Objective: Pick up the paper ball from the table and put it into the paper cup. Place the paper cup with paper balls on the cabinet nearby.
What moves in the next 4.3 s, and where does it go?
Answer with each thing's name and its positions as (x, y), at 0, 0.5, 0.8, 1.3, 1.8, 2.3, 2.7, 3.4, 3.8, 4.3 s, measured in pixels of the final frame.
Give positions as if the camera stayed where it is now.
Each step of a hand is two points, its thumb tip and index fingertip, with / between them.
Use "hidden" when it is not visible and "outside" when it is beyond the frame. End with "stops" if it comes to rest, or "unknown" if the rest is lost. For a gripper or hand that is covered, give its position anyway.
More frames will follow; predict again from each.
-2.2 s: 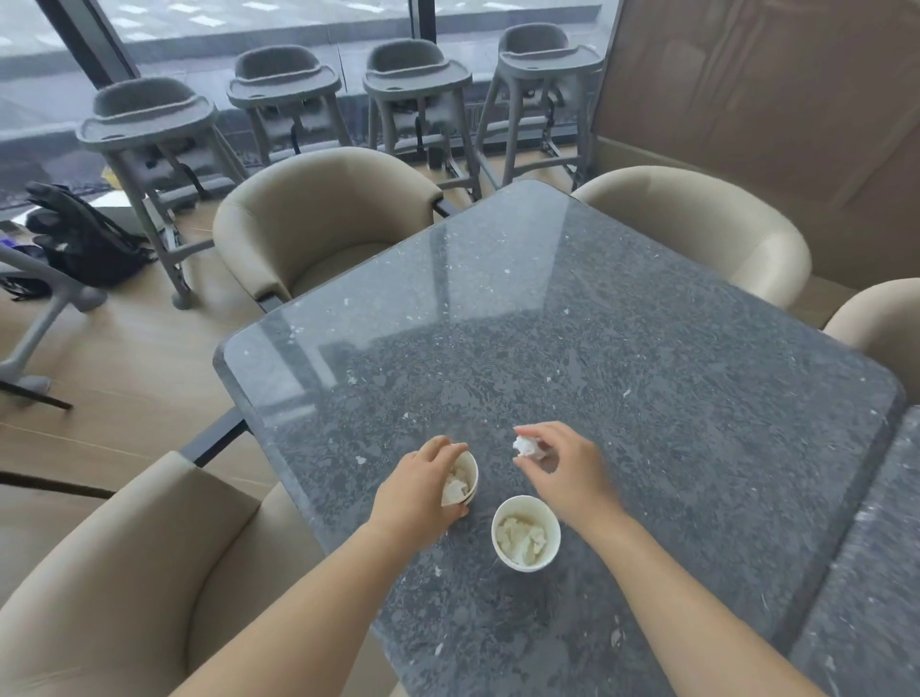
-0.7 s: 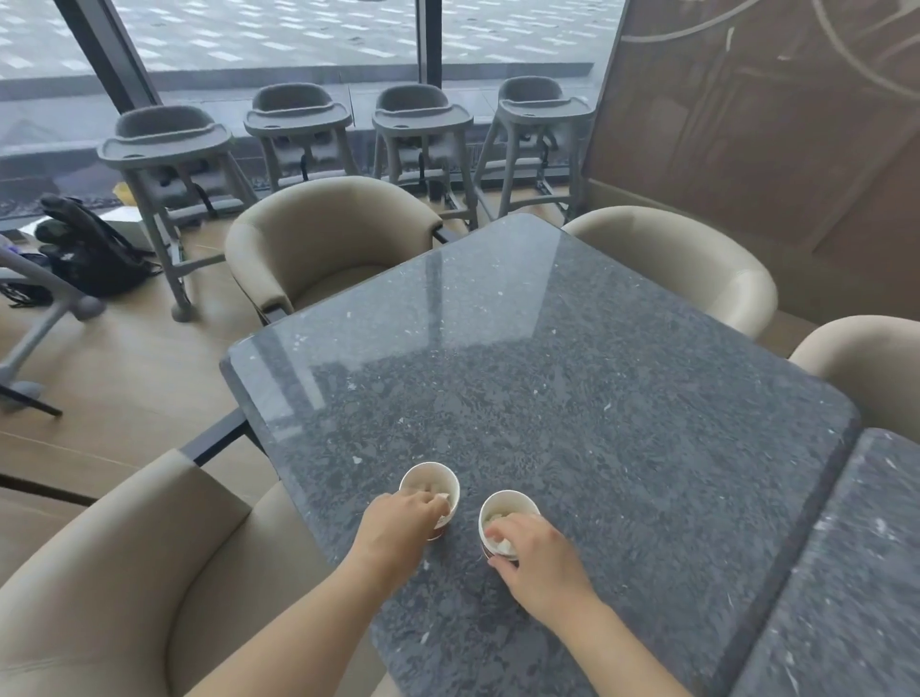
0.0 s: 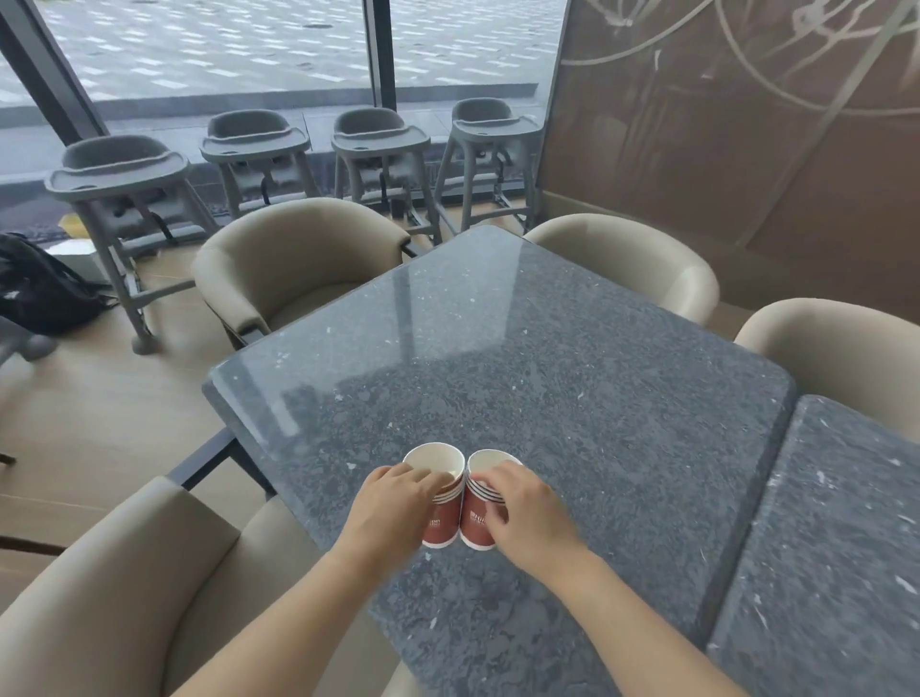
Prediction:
stack of red paper cups: (437, 492) (332, 568) outside outside outside hidden hidden hidden hidden hidden
stack of red paper cups: (487, 497) (404, 552) (283, 683) outside outside hidden hidden hidden hidden hidden
left hand: (426, 498)/(454, 464) (320, 575)/(355, 534) outside/(215, 647) outside outside unknown
right hand: (495, 499)/(473, 473) (414, 583)/(389, 551) outside outside outside unknown

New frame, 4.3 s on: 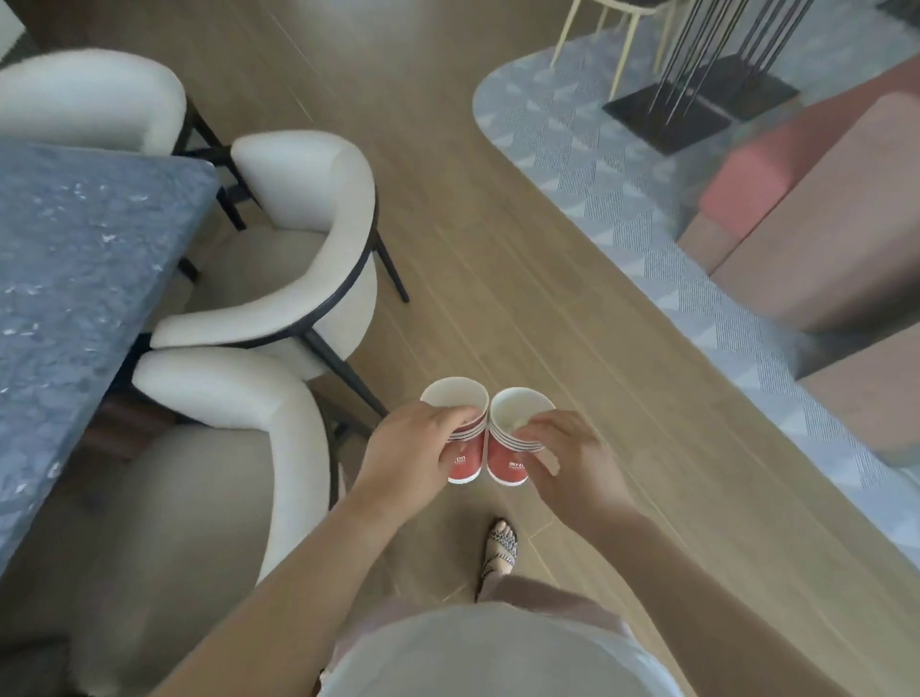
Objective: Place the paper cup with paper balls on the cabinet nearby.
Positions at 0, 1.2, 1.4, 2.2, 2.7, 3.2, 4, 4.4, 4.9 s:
stack of red paper cups: (459, 427) (439, 41) outside outside outside outside outside outside outside
stack of red paper cups: (515, 434) (471, 47) (463, 8) outside outside outside outside outside outside
left hand: (457, 442)/(474, 406) (439, 41)/(447, 32) outside outside outside outside outside outside outside
right hand: (528, 461)/(520, 436) (479, 59)/(472, 41) (472, 18)/(464, 2) outside outside outside outside outside outside

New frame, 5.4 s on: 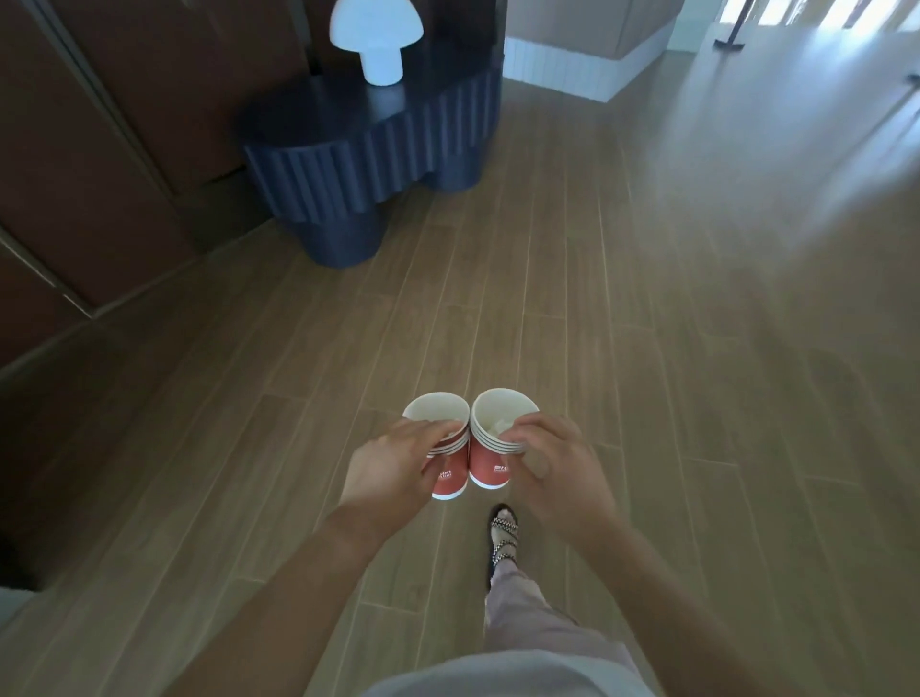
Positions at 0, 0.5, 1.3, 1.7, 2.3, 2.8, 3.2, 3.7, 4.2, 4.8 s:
stack of red paper cups: (441, 443) (435, 226) (356, 103) (373, 53) (405, 26) (453, 8) outside outside (458, 0) (445, 28)
stack of red paper cups: (499, 435) (472, 221) (381, 97) (394, 49) (423, 29) (470, 10) (495, 0) outside outside (454, 23)
left hand: (435, 458)/(457, 424) (432, 241)/(444, 214) (353, 108)/(360, 96) (372, 56)/(375, 48) (405, 27)/(408, 22) (454, 12)/(456, 6) (480, 1)/outside outside (461, 1)/(459, 1) (449, 29)/(445, 30)
right hand: (516, 456)/(504, 438) (485, 234)/(476, 218) (389, 105)/(385, 95) (400, 58)/(398, 49) (427, 36)/(423, 28) (468, 19)/(469, 12) (496, 7)/outside outside outside (459, 25)/(460, 26)

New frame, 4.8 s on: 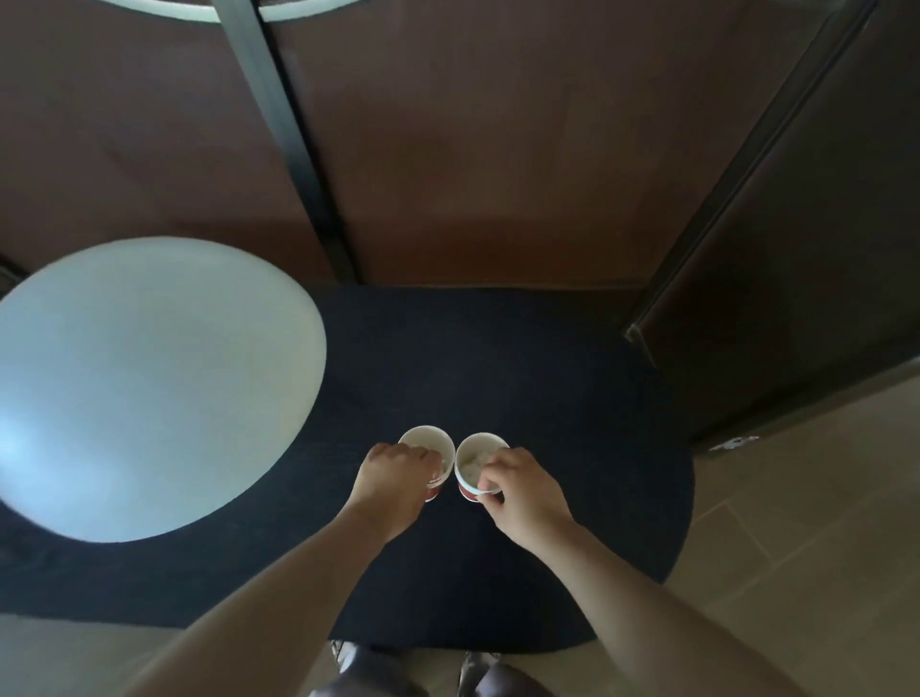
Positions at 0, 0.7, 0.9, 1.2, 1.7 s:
stack of red paper cups: (427, 460) (428, 439) (427, 435) (425, 441) (416, 463)
stack of red paper cups: (480, 464) (477, 442) (477, 435) (472, 440) (469, 458)
left hand: (425, 479)/(428, 460) (418, 474)/(429, 453) (420, 455)/(432, 434) (424, 461)/(432, 438) (408, 491)/(408, 459)
right hand: (481, 490)/(484, 490) (485, 463)/(477, 456) (485, 457)/(477, 447) (477, 463)/(470, 451) (447, 483)/(450, 460)

